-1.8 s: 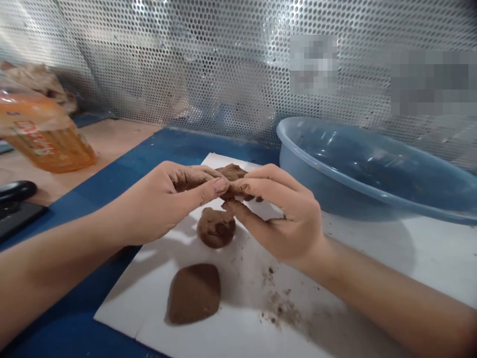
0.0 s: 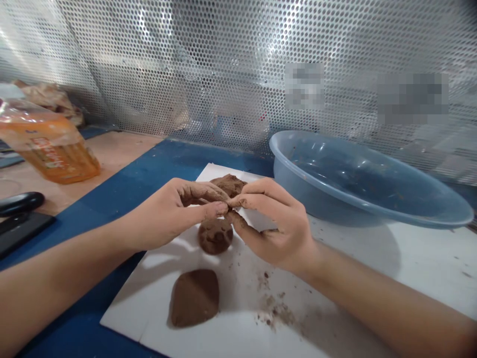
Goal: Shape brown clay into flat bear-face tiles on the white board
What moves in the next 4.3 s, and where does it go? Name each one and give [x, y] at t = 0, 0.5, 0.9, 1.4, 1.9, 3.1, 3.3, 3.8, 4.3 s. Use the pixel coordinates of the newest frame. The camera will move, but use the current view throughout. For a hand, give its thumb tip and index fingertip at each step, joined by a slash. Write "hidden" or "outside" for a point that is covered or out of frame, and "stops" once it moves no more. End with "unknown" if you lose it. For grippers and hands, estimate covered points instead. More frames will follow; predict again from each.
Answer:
small brown clay ball: [228, 206] [228, 204] [228, 203] [229, 206] [233, 202] [244, 189] [246, 188] [238, 194] [237, 197]
left hand: [235, 205]/[231, 218] [231, 199]/[231, 201] [234, 193]/[224, 197] [235, 198]/[224, 200] [224, 181]/[214, 196] [198, 212]/[188, 208] [202, 204]/[196, 195] [202, 210]/[206, 205] [202, 217]/[200, 217]
right hand: [234, 210]/[230, 211] [236, 211]/[233, 213] [231, 206]/[237, 208] [229, 206]/[243, 212] [234, 200]/[243, 207] [243, 188]/[245, 199] [245, 188]/[251, 203] [240, 195]/[239, 201] [238, 198]/[242, 207]

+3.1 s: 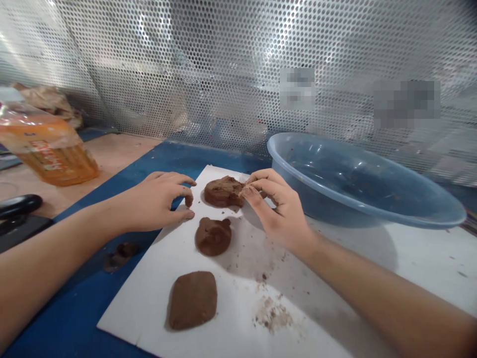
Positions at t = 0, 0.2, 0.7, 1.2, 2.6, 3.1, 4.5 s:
small brown clay ball: [242, 191] [244, 190] [236, 196] [235, 199] [233, 202] [239, 199] [227, 179]
left hand: [197, 214]/[187, 210] [201, 206]/[195, 196] [201, 212]/[205, 207] [200, 219]/[198, 219] [195, 205]/[186, 208] [197, 201]/[189, 205] [199, 156]/[240, 191]
right hand: [241, 190]/[243, 200] [243, 189]/[249, 205] [238, 197]/[237, 203] [236, 199]/[240, 208] [234, 203]/[236, 209] [239, 197]/[246, 215] [228, 215]/[222, 175]

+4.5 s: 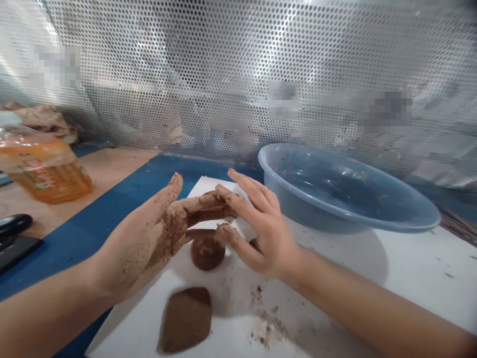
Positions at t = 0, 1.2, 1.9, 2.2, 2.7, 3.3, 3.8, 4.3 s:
small brown clay ball: [219, 194] hidden hidden [221, 196] [219, 195] [217, 194] [218, 201] [220, 208]
left hand: [191, 175]/[232, 204] [192, 170]/[229, 198] [189, 167]/[229, 201] [182, 167]/[226, 199] [190, 171]/[227, 201] [179, 160]/[227, 194] [182, 163]/[228, 199] [199, 179]/[233, 213]
right hand: [221, 228]/[214, 190] [221, 230]/[213, 194] [219, 232]/[211, 193] [221, 228]/[218, 186] [217, 234]/[209, 198] [223, 224]/[217, 188] [224, 225]/[213, 194] [229, 214]/[221, 207]

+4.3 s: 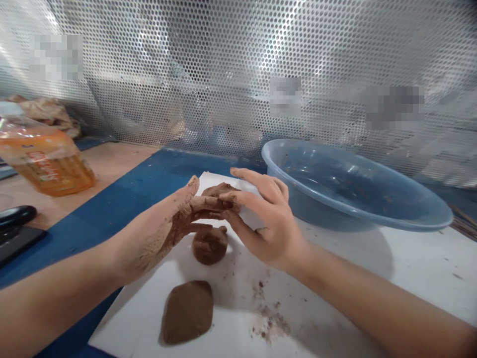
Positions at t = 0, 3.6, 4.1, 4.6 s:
small brown clay ball: [222, 202] hidden hidden [178, 303]
left hand: [201, 171]/[235, 207] [189, 162]/[211, 173] unknown
right hand: [231, 208]/[223, 201] outside/[185, 313] [182, 350]/[184, 311] [226, 235]/[217, 235]

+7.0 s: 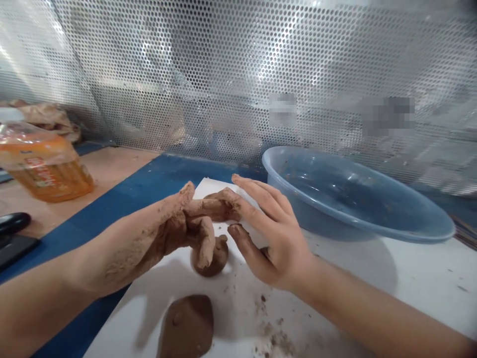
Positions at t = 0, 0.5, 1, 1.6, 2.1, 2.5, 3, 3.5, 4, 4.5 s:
left hand: [197, 185]/[237, 213] [194, 175]/[238, 203] unknown
right hand: [238, 228]/[223, 196] [229, 238]/[224, 189] [230, 235]/[223, 192] [222, 232]/[222, 214] [233, 219]/[222, 217] [227, 226]/[224, 224] [237, 219]/[223, 212] [230, 232]/[222, 200] [225, 240]/[221, 191] [226, 238]/[223, 188]

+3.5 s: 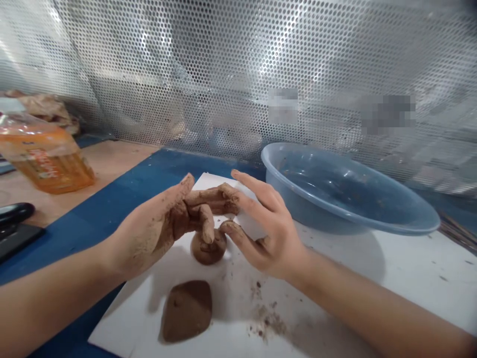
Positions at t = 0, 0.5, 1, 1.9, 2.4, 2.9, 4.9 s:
small brown clay ball: hidden hidden hidden hidden [228, 212] [206, 287] [200, 295]
left hand: [200, 174]/[229, 203] [193, 159]/[228, 204] [198, 166]/[228, 202] [198, 167]/[231, 211] [207, 181]/[235, 224] [191, 165]/[214, 197] [193, 160]/[221, 168]
right hand: [228, 223]/[221, 192] [224, 230]/[221, 184] [225, 228]/[223, 180] [227, 222]/[217, 187] [235, 213]/[231, 210] [215, 285]/[205, 283] [215, 311]/[205, 296]

